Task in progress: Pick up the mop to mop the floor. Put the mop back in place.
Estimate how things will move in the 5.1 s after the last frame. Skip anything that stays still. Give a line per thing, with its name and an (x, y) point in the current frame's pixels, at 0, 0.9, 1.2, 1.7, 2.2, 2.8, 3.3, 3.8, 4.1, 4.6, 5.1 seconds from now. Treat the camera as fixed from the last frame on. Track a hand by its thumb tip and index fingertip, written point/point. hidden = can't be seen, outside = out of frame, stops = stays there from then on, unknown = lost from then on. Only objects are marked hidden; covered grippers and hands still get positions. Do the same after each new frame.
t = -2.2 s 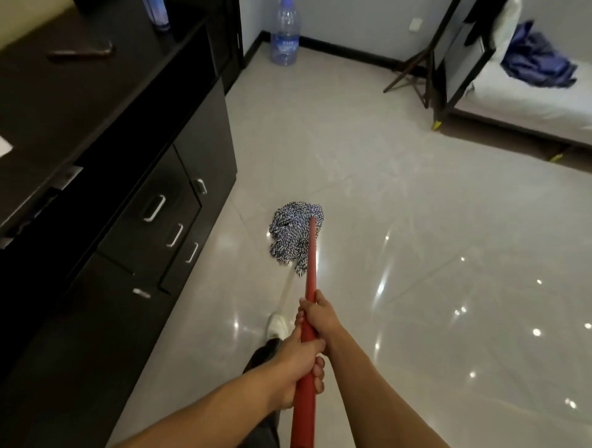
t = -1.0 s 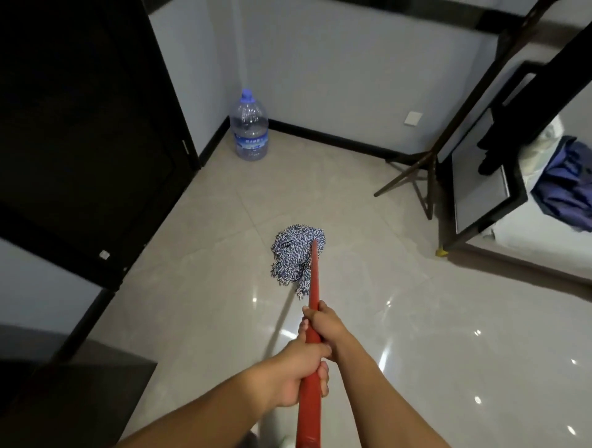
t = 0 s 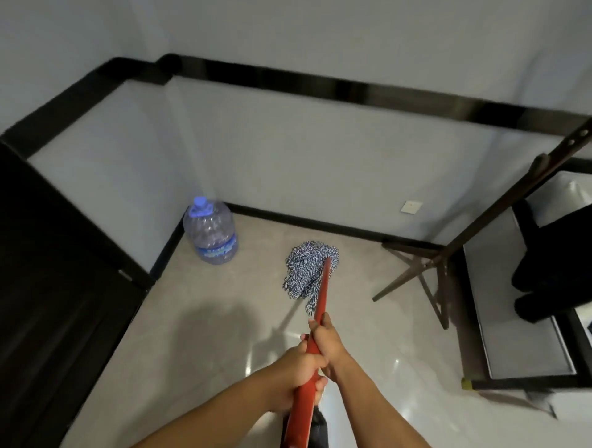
string mop with red handle: (322, 296) (338, 82) (344, 82) (352, 93) (353, 83) (348, 83) (348, 83) hidden hidden hidden hidden
left hand: (325, 364)/(326, 356) (354, 25)/outside (364, 23)/(365, 8) (351, 36)/(351, 41) (351, 42)/(350, 47) (378, 50)/(381, 53) (586, 69)/(589, 89) unknown
right hand: (308, 320)/(308, 317) (344, 63)/(338, 75) (352, 59)/(350, 72) (352, 60)/(356, 74) (357, 47)/(362, 67) (390, 54)/(405, 65) outside unknown

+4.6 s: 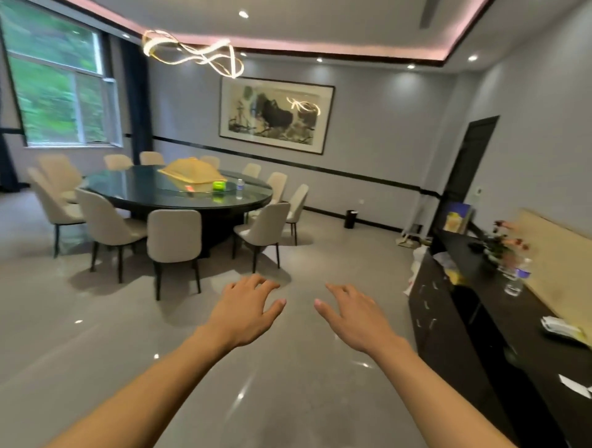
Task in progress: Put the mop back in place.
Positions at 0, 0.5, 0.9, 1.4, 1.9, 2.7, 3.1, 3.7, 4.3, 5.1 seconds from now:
left hand: (285, 299)/(278, 285) (320, 240)/(318, 234) (332, 214)/(330, 214) (317, 191)/(317, 193) (327, 190)/(327, 190) (355, 183)/(355, 184) (364, 182)/(365, 183) (381, 179)/(381, 179) (387, 176)/(387, 177) (408, 179)/(410, 179)
right hand: (317, 300)/(328, 282) (339, 245)/(348, 240) (345, 218)/(352, 217) (331, 196)/(338, 196) (338, 192)/(344, 193) (362, 186)/(367, 186) (371, 183)/(375, 183) (388, 180)/(392, 181) (393, 177)/(397, 178) (412, 182)/(416, 183)

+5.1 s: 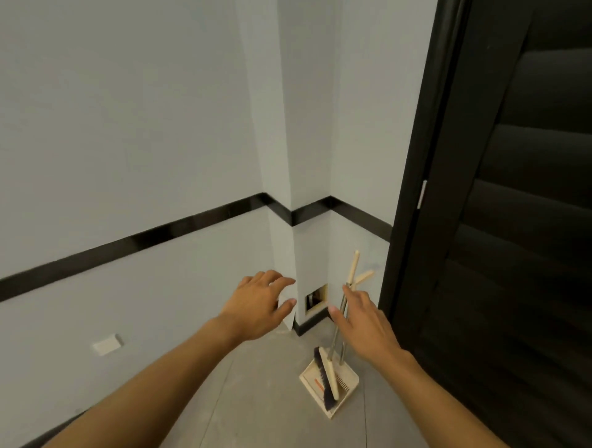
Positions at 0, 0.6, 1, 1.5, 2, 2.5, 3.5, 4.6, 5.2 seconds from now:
cream broom and dustpan set: (334, 344) (334, 344) (342, 344) (398, 376) outside outside hidden hidden hidden
left hand: (295, 295)/(294, 277) (336, 262)/(342, 253) (350, 275)/(364, 267) (405, 306)/(424, 302) outside unknown
right hand: (330, 304)/(342, 282) (348, 252)/(365, 250) (357, 260)/(357, 260) (427, 257)/(424, 265) outside unknown

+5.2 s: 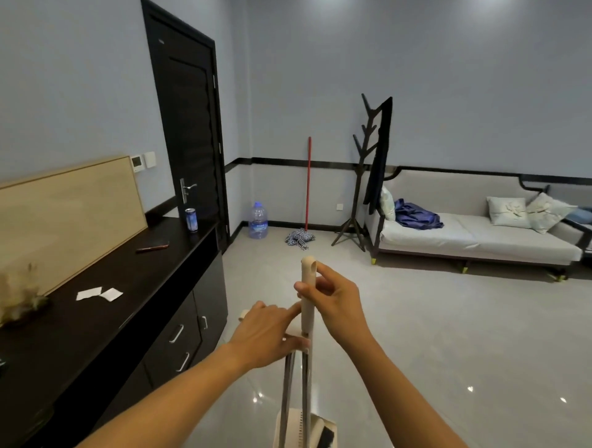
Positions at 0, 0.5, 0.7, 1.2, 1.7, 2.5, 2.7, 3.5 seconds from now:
cream broom and dustpan set: (299, 383) (302, 243) (305, 223) (316, 190) (314, 180) (327, 167) (329, 165) (328, 175)
left hand: (312, 336)/(305, 299) (310, 230)/(308, 215) (312, 215)/(310, 201) (319, 187)/(318, 179) (316, 179)/(315, 175) (328, 168)/(328, 169) (332, 167)/(330, 168) (332, 178)/(333, 177)
right hand: (297, 281)/(301, 263) (302, 195)/(305, 190) (306, 182)/(306, 178) (318, 163)/(317, 161) (314, 160)/(314, 158) (329, 152)/(331, 151) (331, 151)/(333, 150) (331, 168)/(331, 166)

